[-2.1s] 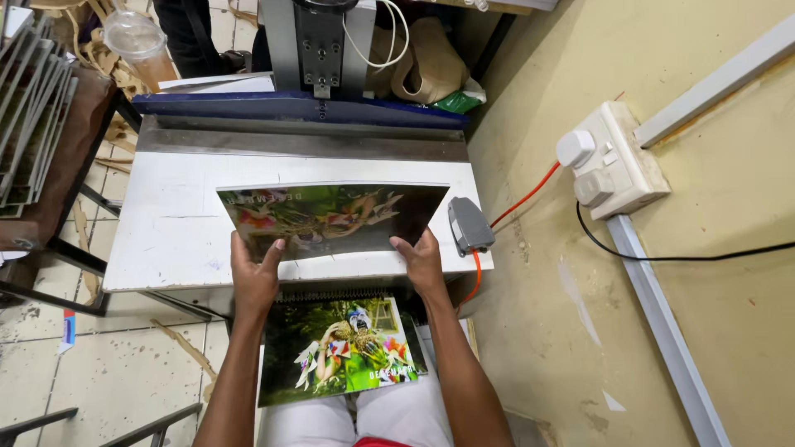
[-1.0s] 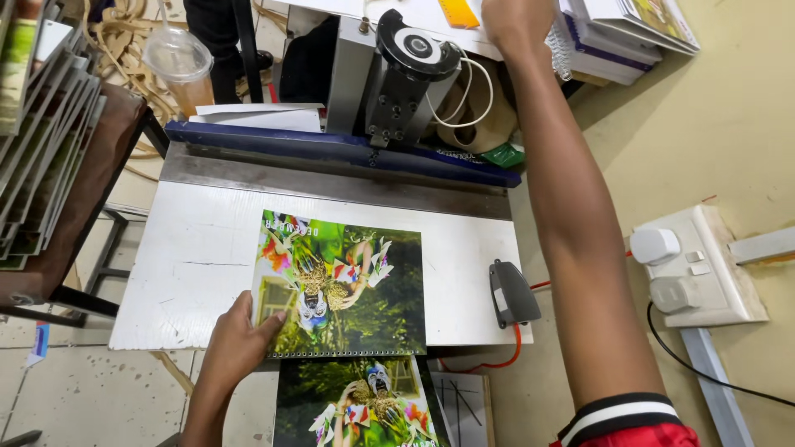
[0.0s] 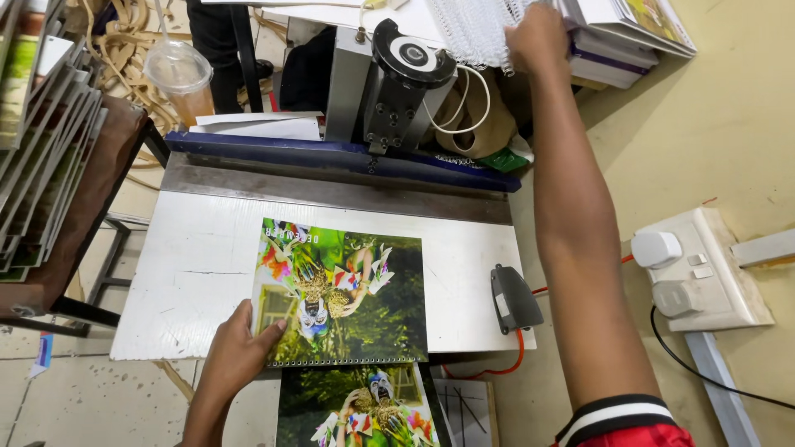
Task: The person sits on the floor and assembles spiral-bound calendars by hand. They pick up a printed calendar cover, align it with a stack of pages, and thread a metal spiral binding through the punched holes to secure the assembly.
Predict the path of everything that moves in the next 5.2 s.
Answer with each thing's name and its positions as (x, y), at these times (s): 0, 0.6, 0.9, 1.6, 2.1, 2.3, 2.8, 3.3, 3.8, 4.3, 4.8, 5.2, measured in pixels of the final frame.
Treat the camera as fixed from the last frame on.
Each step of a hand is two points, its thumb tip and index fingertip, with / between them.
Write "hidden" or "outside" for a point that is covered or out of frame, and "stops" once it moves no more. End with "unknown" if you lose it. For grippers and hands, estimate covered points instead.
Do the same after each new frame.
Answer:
colorful printed calendar: (342, 294) (342, 293) (342, 294) (341, 292) (341, 292) (343, 293) (342, 315) stops
bunch of white wire spirals: hidden hidden (522, 54) (522, 48) (533, 44) outside (358, 165) (353, 186) (350, 218) (473, 96) (438, 154) (397, 196)
white wire spiral binding: hidden hidden hidden hidden hidden hidden hidden hidden hidden (387, 163) (390, 297) (390, 297)
left hand: (282, 322)/(276, 316) (281, 321)/(275, 315) (281, 322)/(275, 319) (282, 321)/(275, 320) (283, 319)/(276, 316) (282, 320)/(278, 313) (280, 346)/(276, 343) (294, 348)/(281, 344) (294, 350)/(278, 330) (280, 341)/(280, 330) (292, 347)/(279, 326) (290, 349)/(282, 332)
right hand: (506, 31)/(523, 33) (504, 30)/(529, 17) (535, 2)/(538, 19) outside (519, 7)/outside outside (404, 167)/(378, 148) (378, 220)/(383, 189) (359, 241)/(347, 198) (511, 124)/(507, 132) (443, 184)/(439, 161) (398, 217)/(404, 198)

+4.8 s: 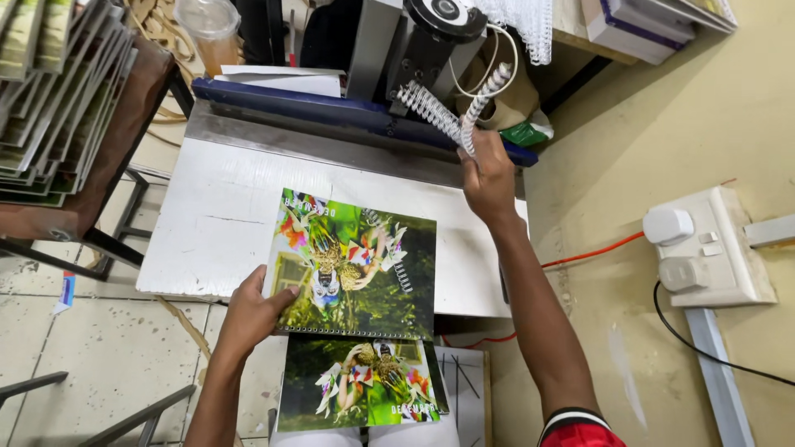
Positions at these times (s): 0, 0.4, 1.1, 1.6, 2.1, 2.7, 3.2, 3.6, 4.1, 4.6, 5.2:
colorful printed calendar: (354, 267) (354, 265) (357, 282) (365, 300) (364, 304) (364, 302) (366, 297) (366, 299) (360, 309) (367, 326) (372, 393)
bunch of white wire spirals: (457, 118) (412, 162) (429, 177) stops
white wire spiral binding: (396, 258) (396, 258) (432, 321) (356, 412) (366, 391) (388, 380) (391, 360) (377, 356) (362, 366) (362, 390) outside
left hand: (304, 293)/(292, 274) (302, 294)/(295, 279) (326, 306)/(282, 291) (283, 352)/(306, 356) (288, 361)/(316, 365) (283, 373)/(306, 380) (310, 364)/(314, 361) (305, 365)/(308, 366) (291, 363)/(286, 360) (292, 377)/(284, 368) (310, 441)/(288, 412)
right hand: (461, 149)/(458, 125) (412, 182)/(419, 164) (424, 311)/(431, 291) (349, 389)/(339, 383) (381, 370)/(374, 352) (350, 387)/(345, 367) (342, 362)/(343, 371) (381, 340)/(384, 351) (412, 343)/(412, 356) (427, 366)/(425, 360) (435, 428)/(446, 420)

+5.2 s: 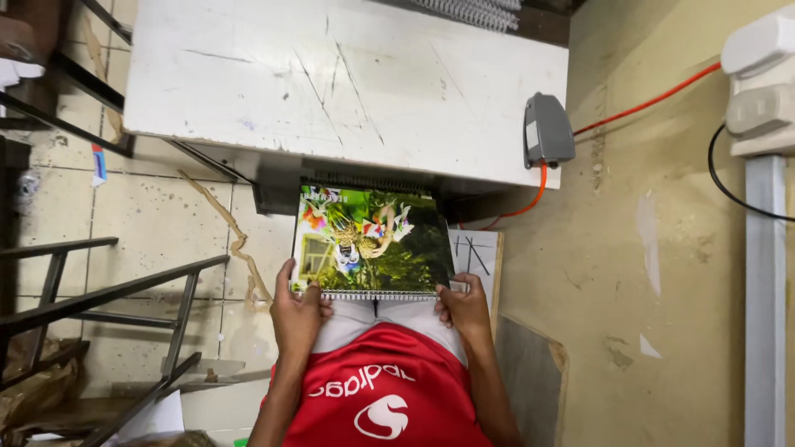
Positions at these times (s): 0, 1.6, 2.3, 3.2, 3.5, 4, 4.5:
colorful printed calendar: (371, 240) (436, 242) stops
colorful printed calendar: hidden hidden (354, 227) (360, 284) (348, 292) (340, 268) (342, 358)
white punched calendar sheet: hidden hidden hidden hidden (402, 290) (625, 204) (353, 266)
white wire spiral binding: (373, 296) (446, 284) stops
left hand: (314, 282)/(294, 258) outside (281, 254)/(279, 243) (303, 261)/(298, 252) (297, 266)/(301, 255) (280, 262)/(278, 263) (281, 255)/(295, 253)
right hand: (438, 284)/(450, 279) (408, 255)/(398, 251) (382, 285)/(379, 273) (423, 304)/(385, 273) (418, 286)/(392, 289) (648, 272)/(623, 288) (415, 261)/(420, 244)

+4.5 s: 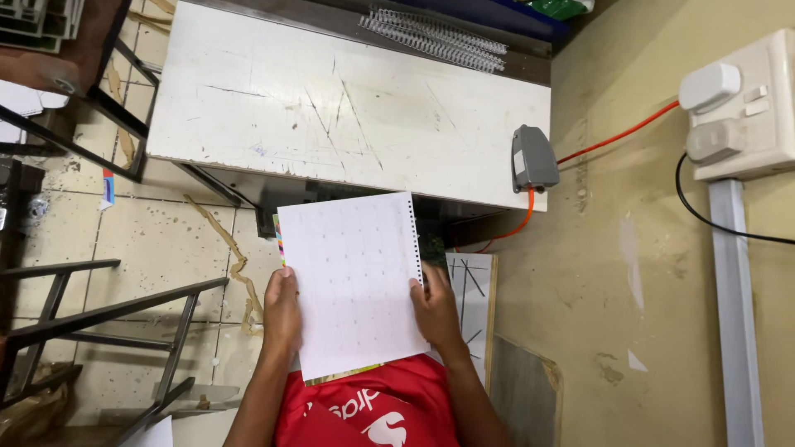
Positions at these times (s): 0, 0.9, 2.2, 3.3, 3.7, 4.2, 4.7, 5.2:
colorful printed calendar: (342, 372) (364, 227) (358, 155) (360, 178) (359, 180) stops
white wire spiral binding: hidden hidden hidden (382, 218) (341, 249) (348, 244) (374, 243) (371, 246)
left hand: (285, 271)/(298, 270) (308, 219)/(302, 196) (310, 185)/(300, 176) (288, 217)/(299, 216) (282, 237)/(295, 251) (302, 251)/(313, 255) (301, 252)/(307, 248) (296, 246)/(302, 249)
right hand: (413, 277)/(418, 263) (427, 240)/(448, 198) (458, 81)/(459, 63) (378, 225)/(360, 204) (348, 249)/(331, 241) (347, 242)/(337, 237) (389, 239)/(378, 256) (430, 235)/(431, 248)

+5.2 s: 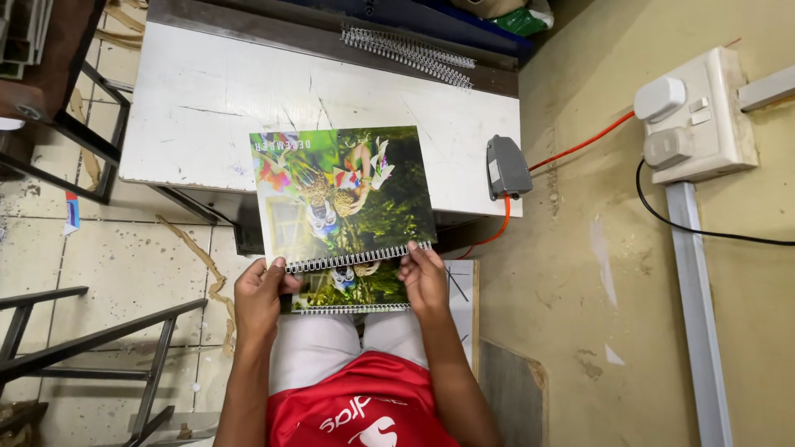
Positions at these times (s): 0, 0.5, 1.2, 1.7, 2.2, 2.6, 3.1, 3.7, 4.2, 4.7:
colorful printed calendar: (344, 197) (348, 200) (382, 292) (393, 292) (355, 265) (359, 271) stops
colorful printed calendar: hidden hidden hidden hidden hidden hidden (11, 38) (356, 303) (349, 311) (332, 303)
white wire spiral binding: (356, 257) (375, 265) (340, 298) (391, 229) (395, 234) (387, 255) stops
left hand: (281, 260)/(287, 263) (291, 261)/(290, 266) (321, 280)/(328, 258) (295, 275)/(301, 264) (155, 201)/(130, 174) outside (158, 192)/(164, 159) (296, 276)/(294, 269) (303, 285)/(314, 277) (296, 278)/(310, 277)
right hand: (414, 243)/(416, 255) (416, 241)/(417, 246) (479, 267)/(434, 265) (429, 300)/(419, 297) (371, 317)/(358, 323) (385, 312)/(374, 313) (369, 248)/(316, 242) (414, 307)/(418, 296) (418, 310)/(378, 294) (421, 276)/(407, 281)

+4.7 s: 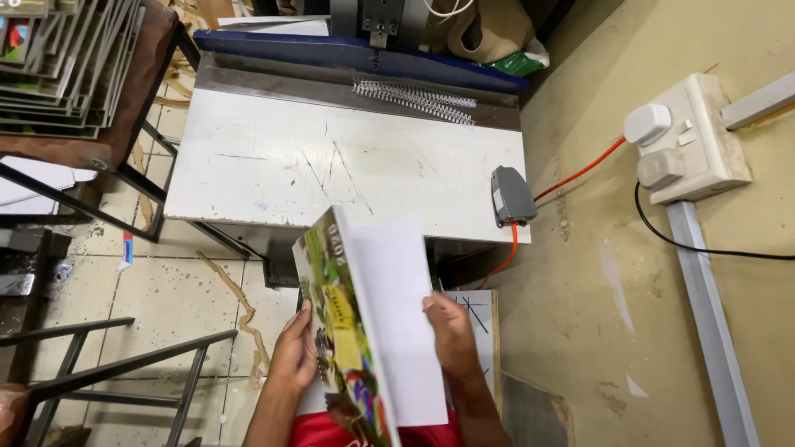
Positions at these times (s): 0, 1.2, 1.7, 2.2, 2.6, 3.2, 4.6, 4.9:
colorful printed calendar: (344, 329) (367, 343) (368, 232) (391, 177) (394, 190) (353, 205) (366, 224) (367, 224)
white punched calendar sheet: (397, 323) (380, 330) (364, 164) hidden hidden hidden hidden hidden
left hand: (310, 304)/(324, 304) (347, 306)/(350, 305) (200, 224)/(294, 217) (332, 177)/(323, 162) (328, 196)/(322, 177) (308, 233)/(300, 231) (290, 282)/(308, 285) (295, 286)/(308, 286)
right hand: (426, 301)/(413, 307) (436, 297)/(443, 251) (460, 235)/(465, 222) (460, 215)/(470, 198) (454, 207)/(461, 195) (415, 115)/(412, 103) (351, 292)/(335, 280) (356, 290)/(340, 279)

